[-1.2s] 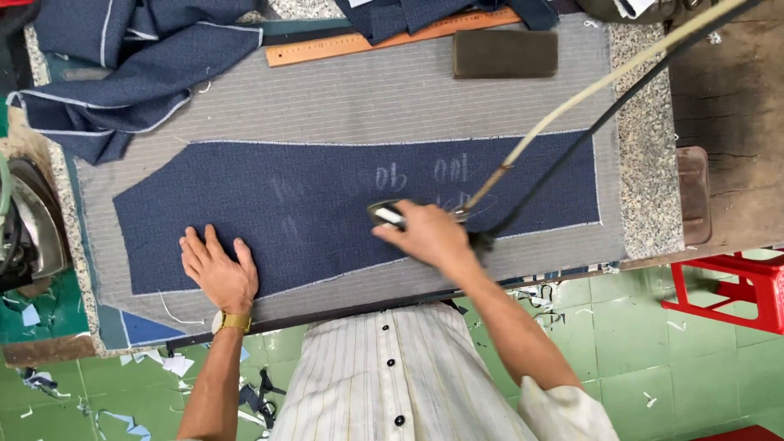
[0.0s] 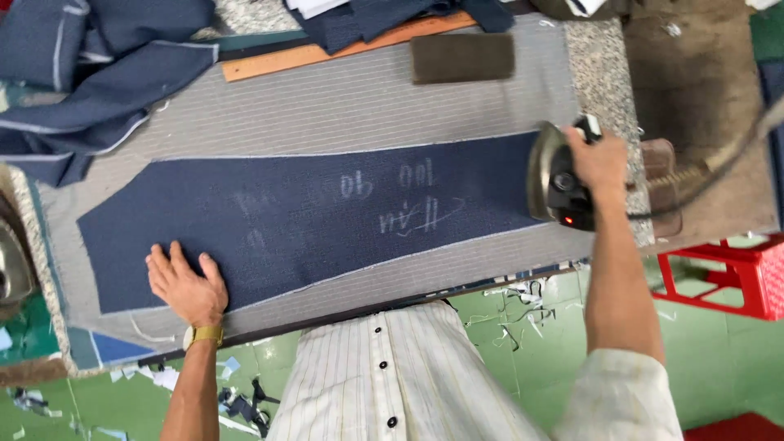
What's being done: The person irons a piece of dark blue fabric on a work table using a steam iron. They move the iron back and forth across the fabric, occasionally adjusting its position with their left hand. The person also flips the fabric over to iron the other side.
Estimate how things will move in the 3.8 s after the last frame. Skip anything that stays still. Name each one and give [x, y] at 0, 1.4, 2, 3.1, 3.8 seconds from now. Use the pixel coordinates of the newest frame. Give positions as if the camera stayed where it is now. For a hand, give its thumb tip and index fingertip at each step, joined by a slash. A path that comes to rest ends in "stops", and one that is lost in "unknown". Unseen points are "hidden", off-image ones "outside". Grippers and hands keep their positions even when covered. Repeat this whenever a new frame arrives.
black steam iron with hose: [565, 175] [342, 221] [567, 177] [271, 218] [245, 278]
left hand: [204, 256]/[174, 243] [206, 254]/[175, 242] [204, 255]/[174, 242] [129, 299]/[114, 285] [141, 266]/[124, 248]
right hand: [566, 127]/[586, 139] [285, 222]/[307, 206] [569, 128]/[583, 142] [210, 200]/[254, 192] [184, 281]/[210, 269]

